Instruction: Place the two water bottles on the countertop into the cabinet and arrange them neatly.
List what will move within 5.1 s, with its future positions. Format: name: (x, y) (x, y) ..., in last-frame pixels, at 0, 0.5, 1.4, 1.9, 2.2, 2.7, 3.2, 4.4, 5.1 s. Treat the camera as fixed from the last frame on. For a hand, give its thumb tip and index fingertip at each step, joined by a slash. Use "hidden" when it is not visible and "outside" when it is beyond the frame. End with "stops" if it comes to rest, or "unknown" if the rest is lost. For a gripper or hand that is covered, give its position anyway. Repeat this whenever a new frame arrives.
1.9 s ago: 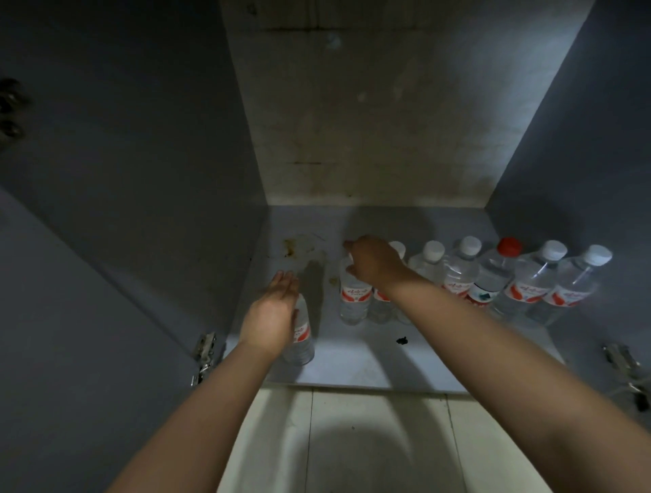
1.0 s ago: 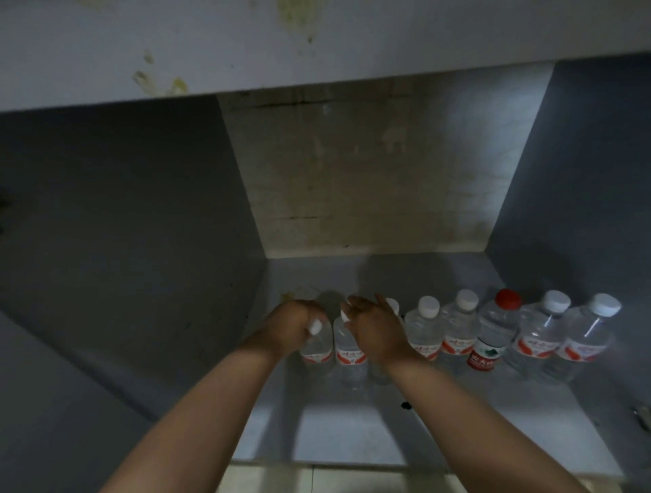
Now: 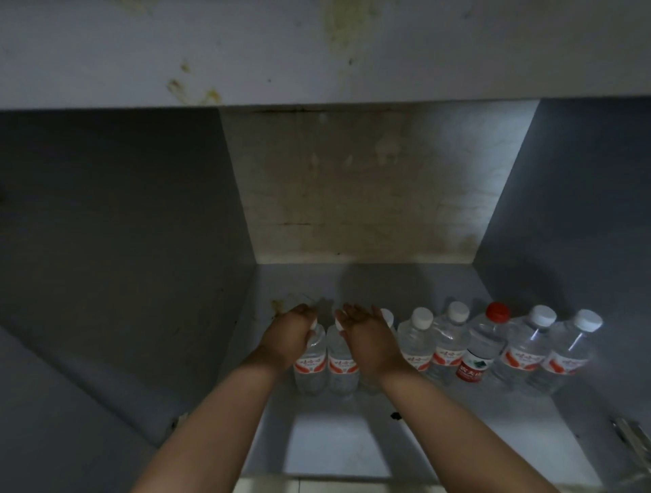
clear water bottle with white cap: (310, 361) (309, 362) (306, 342) stops
clear water bottle with white cap: (342, 361) (341, 363) (343, 347) stops
left hand: (310, 327)/(310, 315) (309, 328)/(310, 314) outside/(201, 433) unknown
right hand: (342, 380)/(340, 344) (348, 367)/(342, 339) (402, 403)/outside unknown

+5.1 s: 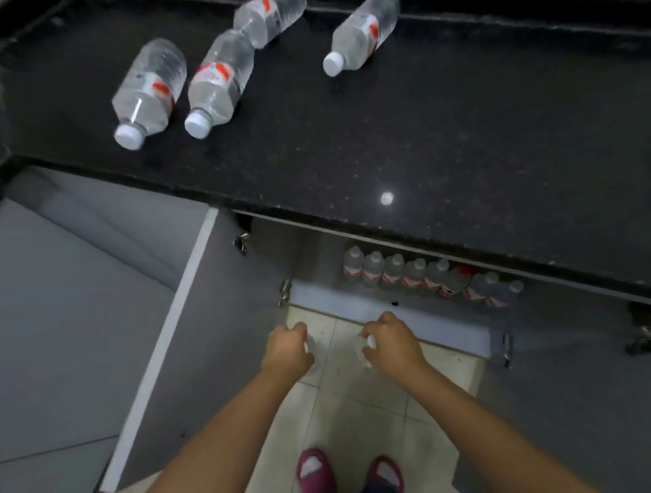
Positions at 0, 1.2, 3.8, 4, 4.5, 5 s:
clear water bottle with white cap: (308, 351) (320, 297) (314, 263) stops
clear water bottle with white cap: (365, 349) (352, 307) (330, 262) stops
left hand: (308, 354)/(299, 337) (315, 286)/(318, 270) (314, 248)/(316, 240) (312, 245)/(315, 233) (296, 267)/(300, 259) (264, 314)/(263, 285)
right hand: (362, 343)/(357, 330) (344, 290)/(351, 284) (334, 262)/(330, 238) (335, 261)/(330, 238) (324, 266)/(326, 247) (309, 363)/(320, 331)

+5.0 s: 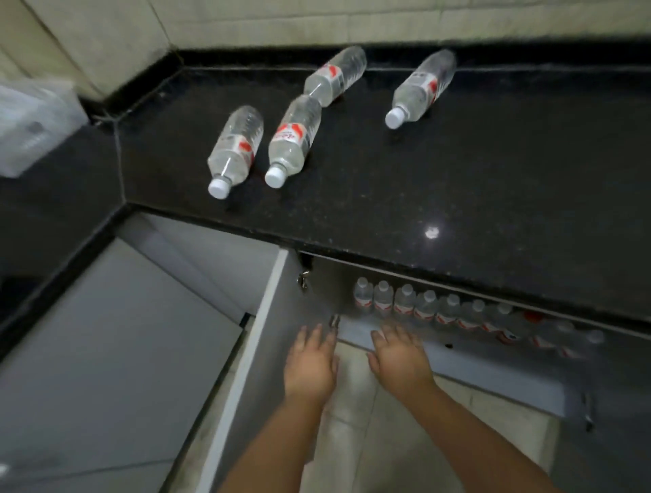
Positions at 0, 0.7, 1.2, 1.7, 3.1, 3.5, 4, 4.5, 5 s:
clear water bottle with white cap: (236, 149) (236, 149) (241, 154) (232, 152) (474, 388) (477, 357) (486, 359) (482, 359) (480, 359)
clear water bottle with white cap: (293, 138) (293, 138) (304, 148) (304, 130) (533, 398) (519, 385) (526, 380) stops
left hand: (334, 347)/(331, 321) (170, 227)/(160, 195) (238, 185)/(220, 178) (209, 182)/(206, 175) (480, 384)/(472, 371) (491, 346)/(482, 339) (497, 346)/(497, 335) (492, 347)/(488, 349) (493, 352)/(506, 332)
right hand: (374, 396)/(382, 366) (268, 195)/(280, 165) (307, 211)/(289, 192) (318, 164)/(309, 169) (566, 405)/(555, 390) (538, 382)/(536, 371) (535, 364)/(546, 366) (537, 367)/(546, 366) (554, 379)/(548, 370)

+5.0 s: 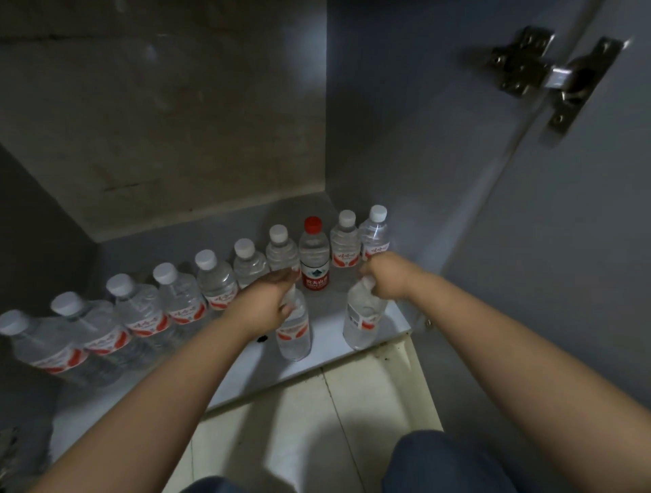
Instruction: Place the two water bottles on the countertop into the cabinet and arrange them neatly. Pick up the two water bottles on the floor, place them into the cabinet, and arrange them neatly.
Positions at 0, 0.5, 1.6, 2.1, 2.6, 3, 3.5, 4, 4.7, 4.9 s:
clear water bottle with white cap: (293, 327) (279, 322) (272, 319) (277, 316) (301, 315) (341, 290) (360, 280) (354, 264) stops
clear water bottle with white cap: (363, 316) (359, 309) (344, 314) (347, 315) (374, 295) (387, 267) (384, 274) (389, 261) stops
left hand: (292, 299)/(296, 262) (286, 275)/(258, 283) (271, 292)/(271, 265) (274, 289)/(273, 249) (293, 284)/(293, 271) (340, 251)/(336, 245) (365, 235)/(358, 233) (274, 338)/(273, 307) unknown
right hand: (374, 284)/(365, 280) (354, 263)/(367, 264) (357, 285)/(330, 286) (338, 277)/(352, 273) (380, 259)/(377, 250) (394, 228)/(392, 221) (391, 240)/(388, 231) (346, 318)/(351, 298) unknown

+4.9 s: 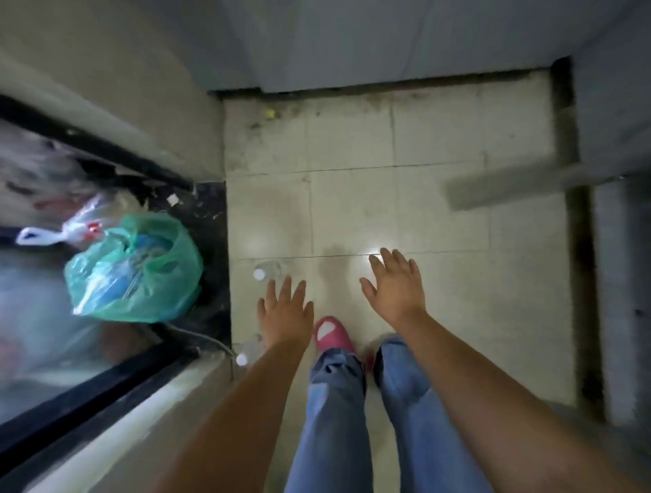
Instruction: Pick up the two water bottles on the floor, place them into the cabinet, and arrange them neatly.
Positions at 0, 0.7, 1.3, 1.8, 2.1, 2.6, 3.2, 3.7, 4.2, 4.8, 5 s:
clear water bottle with white cap: (251, 351) (251, 351) (255, 326) (380, 275) (526, 313) outside outside outside stops
clear water bottle with white cap: (269, 272) (269, 272) (294, 277) (460, 290) (606, 369) outside outside outside outside outside outside
left hand: (309, 298)/(299, 275) (250, 358)/(234, 351) (259, 339)/(251, 331) (372, 304)/(373, 280) (524, 330)/(525, 307) outside outside outside outside outside outside
right hand: (362, 276)/(370, 251) (273, 289)/(258, 272) (312, 289)/(300, 283) (461, 322)/(466, 298) (611, 388)/(611, 366) outside outside outside outside outside outside

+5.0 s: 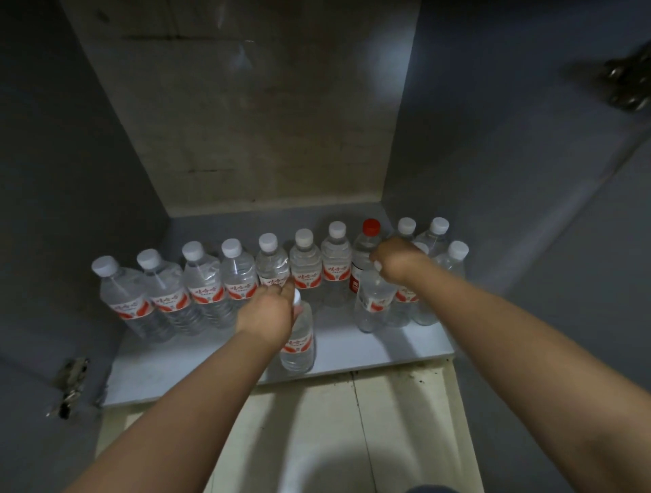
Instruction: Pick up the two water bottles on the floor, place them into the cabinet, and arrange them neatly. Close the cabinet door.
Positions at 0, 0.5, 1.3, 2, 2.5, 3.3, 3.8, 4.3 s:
clear water bottle with white cap: (297, 338) (301, 338) (337, 303) (344, 273) (344, 273) (344, 273) (344, 273) hidden
clear water bottle with white cap: (374, 299) (378, 291) (387, 283) (401, 243) (401, 243) (401, 243) hidden hidden
gray cabinet door: (36, 442) (36, 442) (36, 442) (36, 442) (36, 442) (36, 442) outside outside
gray cabinet door: (590, 325) (590, 325) (590, 325) (590, 325) (590, 325) (590, 325) (496, 267) (505, 251)
left hand: (300, 299)/(292, 268) (301, 305)/(298, 268) (331, 278)/(336, 271) (319, 272)/(317, 240) (488, 160)/(438, 135) unknown
right hand: (385, 267)/(377, 262) (386, 253)/(377, 244) (390, 254)/(378, 231) (385, 272)/(389, 237) outside unknown

